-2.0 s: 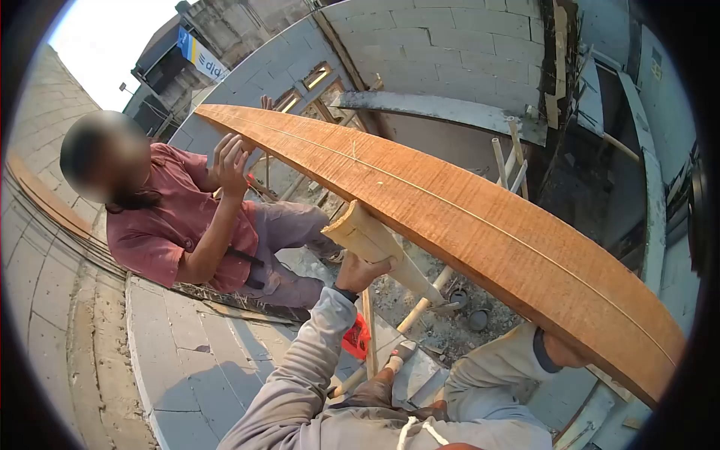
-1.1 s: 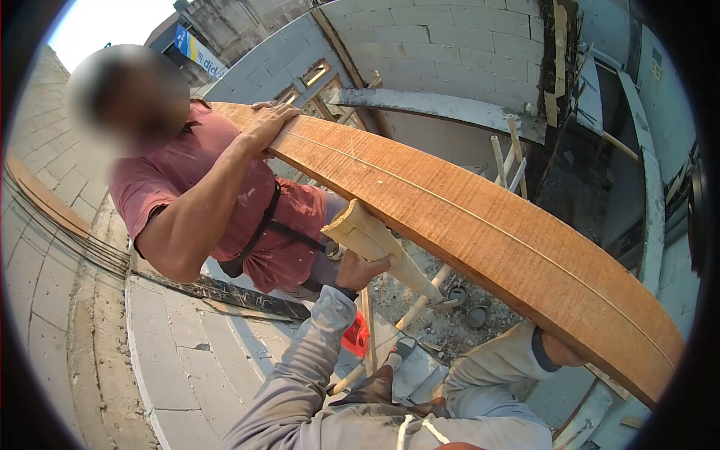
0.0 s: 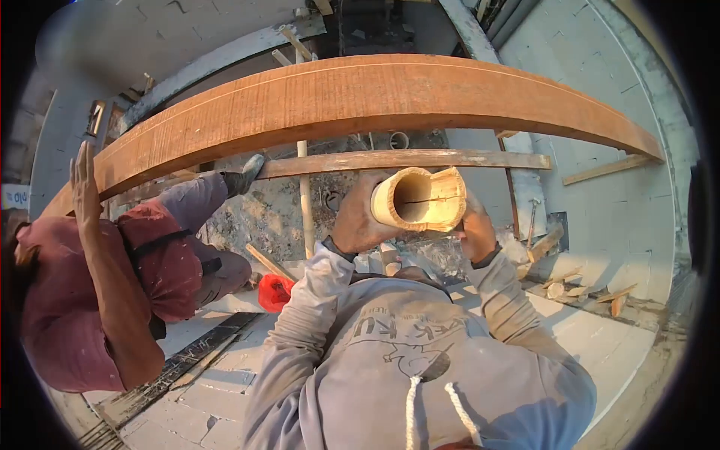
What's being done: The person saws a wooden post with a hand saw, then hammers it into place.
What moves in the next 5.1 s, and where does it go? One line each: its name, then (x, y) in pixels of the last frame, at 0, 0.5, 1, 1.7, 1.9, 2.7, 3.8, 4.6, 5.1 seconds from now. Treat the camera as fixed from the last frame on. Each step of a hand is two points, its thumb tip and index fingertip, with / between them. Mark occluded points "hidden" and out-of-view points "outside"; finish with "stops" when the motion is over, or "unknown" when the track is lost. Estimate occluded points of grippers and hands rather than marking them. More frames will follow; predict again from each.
bamboo pole with notched end: (388, 205) (541, 241) (566, 273) (568, 282) (568, 281) (568, 278) (575, 278) stops
hand saw with orange handle: hidden (578, 324) (563, 298) (567, 293) (567, 295) (573, 287) (574, 287) (560, 305) (560, 304)
left hand: (407, 219)/(394, 173) (534, 260)/(542, 231) (555, 286)/(567, 269) (567, 272)/(566, 276) (567, 270)/(566, 276) (569, 267)/(566, 272) (574, 269)/(572, 272) stops
right hand: (455, 192)/(448, 192) (555, 331)/(573, 327) (538, 347)/(554, 340) (538, 329)/(557, 328) (536, 332)/(556, 331) (542, 326)/(559, 323) (544, 324)/(557, 321) (533, 342)/(546, 340) (534, 339)/(547, 338)

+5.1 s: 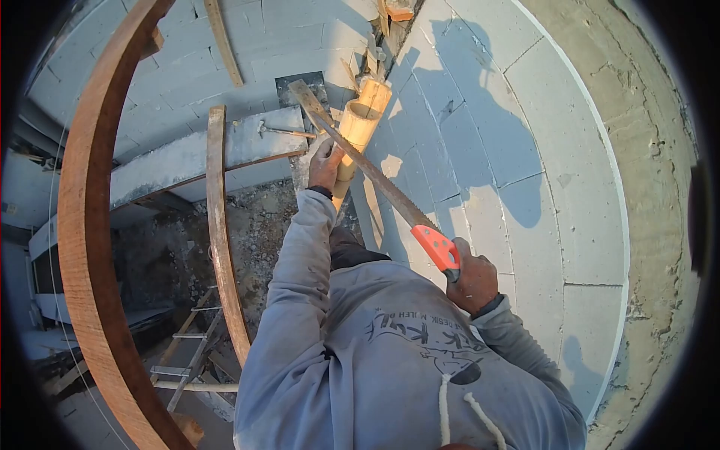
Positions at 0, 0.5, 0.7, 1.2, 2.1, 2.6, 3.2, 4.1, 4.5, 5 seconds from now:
hand saw with orange handle: (397, 199) (354, 155) (401, 201) (406, 205) (400, 188) (352, 146) (399, 183) (419, 209) (413, 207) (362, 162)
left hand: (344, 145)/(341, 139) (365, 163)/(341, 143) (366, 159)/(341, 141) (364, 159)/(339, 144) (363, 153)/(337, 140) (359, 155)/(335, 140) (361, 153)/(335, 138) (363, 154)/(339, 138) (362, 159)/(339, 146) (361, 164)/(337, 146)
right hand: (446, 264)/(450, 237) (415, 225)/(416, 198) (457, 273)/(459, 246) (456, 268)/(460, 243) (456, 245)/(457, 223) (424, 204)/(426, 186) (452, 242)/(457, 221) (471, 264)/(475, 245) (459, 260)/(466, 241) (434, 225)/(437, 206)

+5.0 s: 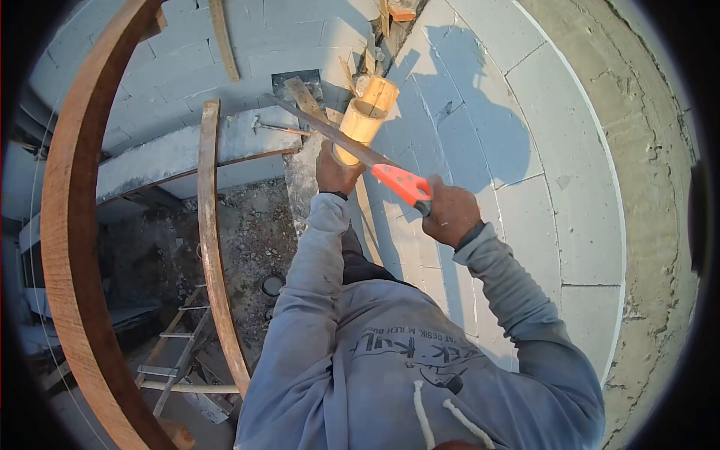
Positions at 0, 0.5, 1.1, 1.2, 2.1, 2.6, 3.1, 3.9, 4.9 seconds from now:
hand saw with orange handle: (366, 155) (355, 146) (392, 183) (401, 200) (399, 183) (357, 152) (366, 152) (368, 148) (362, 145)
left hand: (362, 158)/(338, 140) (366, 154)/(340, 137) (364, 157)/(335, 142) (362, 157)/(333, 143) (369, 156)/(346, 134) (369, 155)/(339, 133) (366, 148)/(343, 128) (366, 152)/(354, 128) (365, 152)/(350, 129)
right hand: (438, 221)/(442, 203) (414, 211)/(421, 191) (441, 253)/(452, 233) (452, 264)/(462, 245) (451, 250)/(456, 227) (433, 222)/(439, 201) (428, 218)/(434, 198) (436, 215)/(440, 195) (425, 221)/(430, 197)

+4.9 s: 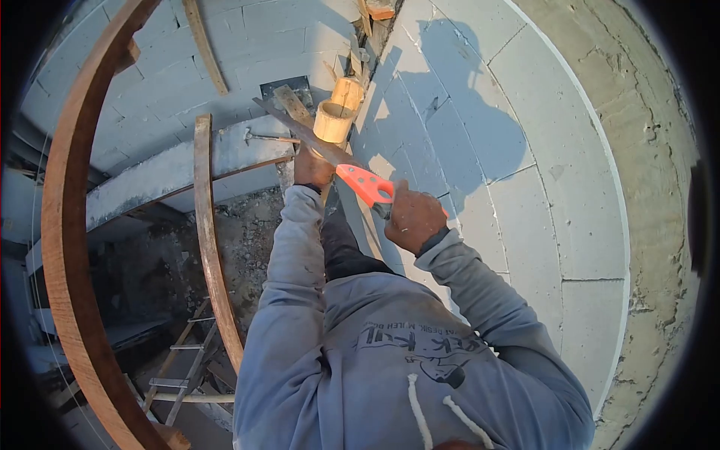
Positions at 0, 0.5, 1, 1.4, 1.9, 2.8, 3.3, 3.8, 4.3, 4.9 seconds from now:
bamboo pole with notched end: (331, 128) (331, 132) (327, 126) (333, 132) (332, 130) (298, 118) (296, 221) (329, 130) (327, 125) (325, 125)
hand saw with orange handle: (333, 154) (331, 161) (386, 188) (323, 149) (361, 173) (347, 166) (403, 183) (400, 198) (359, 172) (396, 199)
left hand: (342, 159)/(327, 137) (342, 159)/(319, 138) (335, 151)/(308, 137) (341, 162)/(322, 138) (343, 154)/(319, 130) (320, 143)/(297, 134) (341, 155)/(312, 145) (342, 152)/(313, 136) (336, 151)/(320, 134) (344, 146)/(317, 132)
right hand: (404, 226)/(408, 202) (403, 229)/(408, 205) (466, 265)/(468, 236) (386, 217)/(393, 192) (428, 245)/(431, 217) (430, 235)/(431, 211) (461, 250)/(460, 237) (461, 264)/(463, 245) (423, 240)/(426, 218) (465, 277)/(472, 254)

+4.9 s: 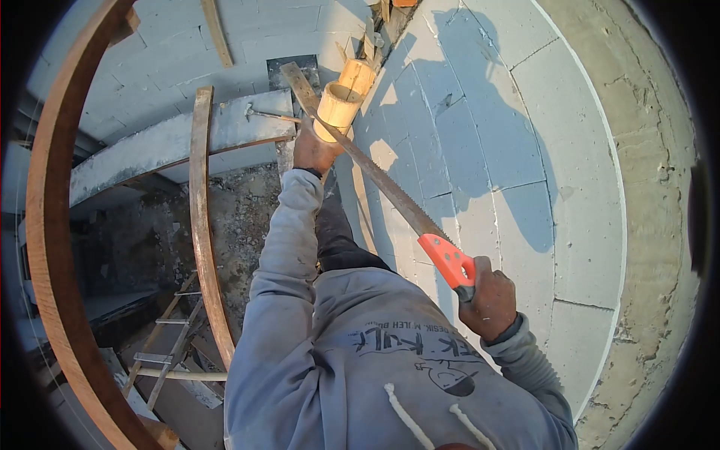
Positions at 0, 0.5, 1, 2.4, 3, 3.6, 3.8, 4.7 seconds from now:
bamboo pole with notched end: (334, 114) (342, 119) (318, 109) (330, 110) (326, 110) (335, 110) (340, 124) (343, 129)
hand saw with orange handle: (403, 204) (315, 130) (363, 173) (371, 172) (377, 175) (323, 137) (327, 153) (335, 163)
left hand: (353, 139)/(324, 120) (341, 137)/(322, 128) (339, 134)/(315, 119) (344, 136)/(315, 121) (340, 133)/(309, 120) (333, 138)/(311, 129) (341, 148)/(314, 139) (338, 148)/(317, 143)
right hand: (465, 292)/(475, 271) (379, 203)/(389, 177) (441, 255)/(444, 233) (422, 247)/(430, 224) (433, 257)/(442, 234) (387, 203)/(393, 180) (392, 226)/(399, 204) (400, 241)/(407, 216)

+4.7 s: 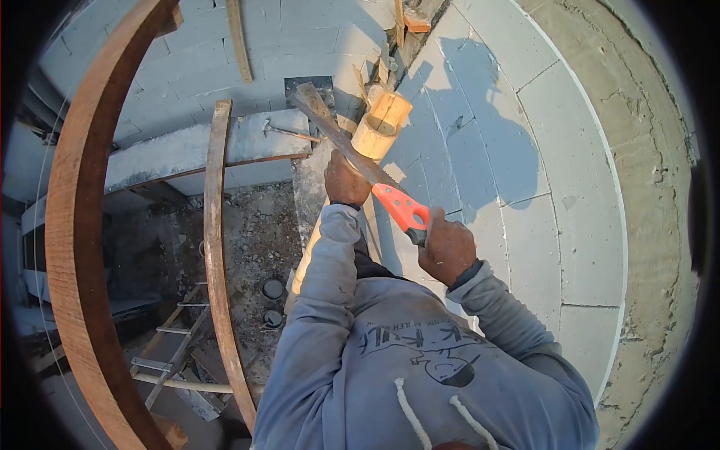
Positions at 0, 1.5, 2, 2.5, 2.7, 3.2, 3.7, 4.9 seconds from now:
bamboo pole with notched end: (370, 143) (369, 136) (365, 136) (367, 136) (367, 135) (366, 132) (362, 127) (360, 123)
hand saw with orange handle: (368, 170) (383, 169) (395, 187) (424, 216) (382, 168) (399, 186) (409, 202) (416, 203)
left hand: (365, 160)/(345, 154) (378, 168)/(361, 139) (373, 174)/(368, 147) (377, 171)/(370, 145) (375, 173)/(369, 145) (374, 154)/(351, 142) (371, 151)/(347, 137) (370, 149)/(344, 136)
right hand: (424, 242)/(431, 219) (447, 248)/(454, 228) (450, 261)/(457, 242) (467, 280)/(476, 261) (438, 236)/(446, 214) (453, 267)/(459, 244) (455, 278)/(464, 255) (465, 286)/(473, 264)

